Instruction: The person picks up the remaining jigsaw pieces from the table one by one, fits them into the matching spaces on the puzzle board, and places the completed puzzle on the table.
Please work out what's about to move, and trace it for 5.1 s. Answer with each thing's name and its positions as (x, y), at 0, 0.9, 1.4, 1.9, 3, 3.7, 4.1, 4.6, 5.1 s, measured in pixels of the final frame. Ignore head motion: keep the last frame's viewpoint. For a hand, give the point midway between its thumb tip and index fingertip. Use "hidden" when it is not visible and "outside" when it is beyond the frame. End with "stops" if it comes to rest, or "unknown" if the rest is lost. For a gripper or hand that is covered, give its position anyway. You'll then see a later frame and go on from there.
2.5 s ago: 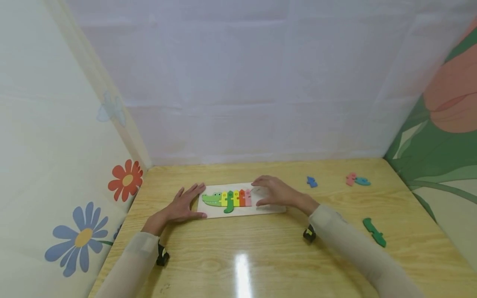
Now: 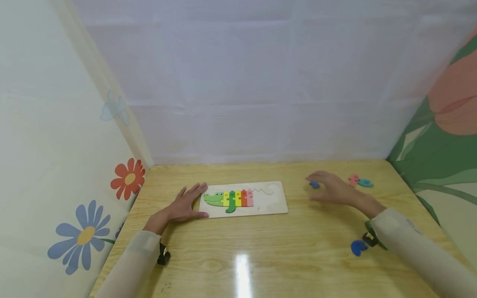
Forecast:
right hand: (300, 188) (319, 185) (328, 183) (336, 181) (343, 181) (345, 183) (344, 182) (340, 181) (338, 180)

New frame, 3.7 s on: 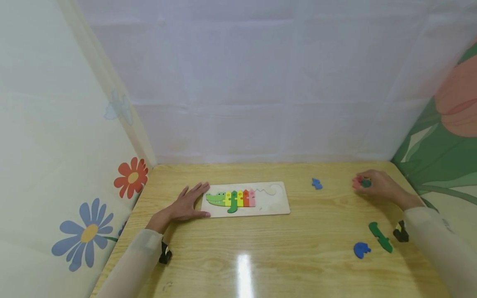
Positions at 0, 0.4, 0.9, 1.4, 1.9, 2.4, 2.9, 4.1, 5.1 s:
deep pink jigsaw piece: (356, 182) (355, 182) (352, 181) (351, 182) (349, 182) (350, 182) (347, 183) (326, 184) (308, 186)
right hand: (348, 184) (347, 183) (343, 182) (341, 181) (340, 182) (341, 183) (337, 183) (317, 183) (298, 186)

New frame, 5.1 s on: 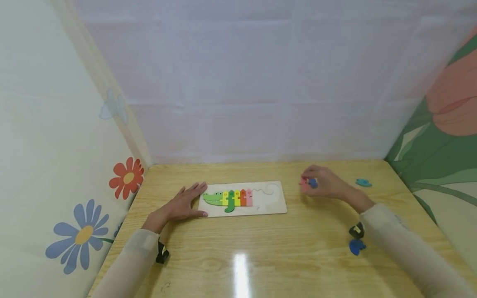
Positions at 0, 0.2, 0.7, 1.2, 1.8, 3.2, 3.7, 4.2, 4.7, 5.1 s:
deep pink jigsaw piece: (305, 185) (301, 186) (293, 189) (285, 192) (278, 195) (261, 198) (256, 197) stops
right hand: (295, 185) (292, 185) (284, 188) (276, 191) (268, 196) (250, 200) (246, 199) stops

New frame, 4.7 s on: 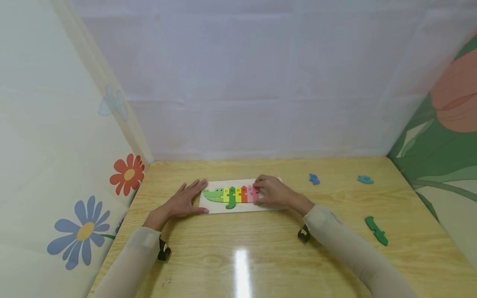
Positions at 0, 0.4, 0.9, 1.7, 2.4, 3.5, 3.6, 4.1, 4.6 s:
right hand: (246, 195) (245, 196) (245, 196) (249, 195) (269, 191) (302, 190) (305, 190) (319, 195) (334, 201)

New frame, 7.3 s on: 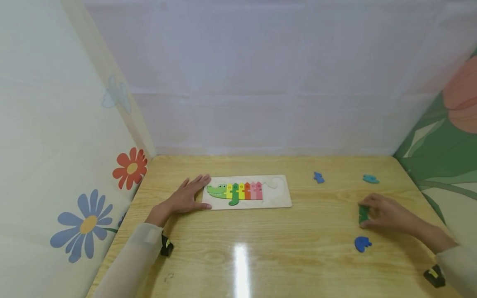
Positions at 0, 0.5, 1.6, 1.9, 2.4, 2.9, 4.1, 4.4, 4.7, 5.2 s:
long dark green jigsaw piece: (364, 214) (358, 207) (355, 210) (349, 208) (345, 206) (344, 207) (337, 205) stops
right hand: (351, 217) (344, 210) (342, 212) (337, 209) (331, 206) (334, 208) (325, 206) stops

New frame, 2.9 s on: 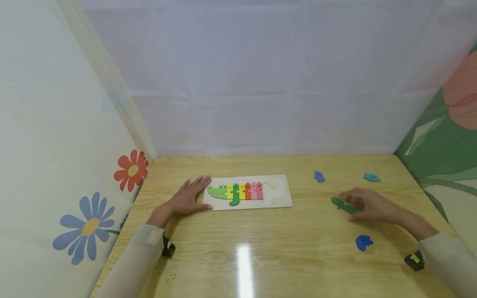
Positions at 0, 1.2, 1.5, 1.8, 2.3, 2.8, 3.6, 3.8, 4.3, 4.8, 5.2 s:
long dark green jigsaw piece: (344, 206) (338, 204) (337, 203) (337, 204) (336, 202) (334, 199) (323, 192) (320, 192) (313, 191) (306, 189) (299, 189)
right hand: (335, 207) (326, 205) (324, 205) (325, 206) (323, 203) (321, 201) (310, 193) (308, 193) (300, 191) (294, 190) (287, 189)

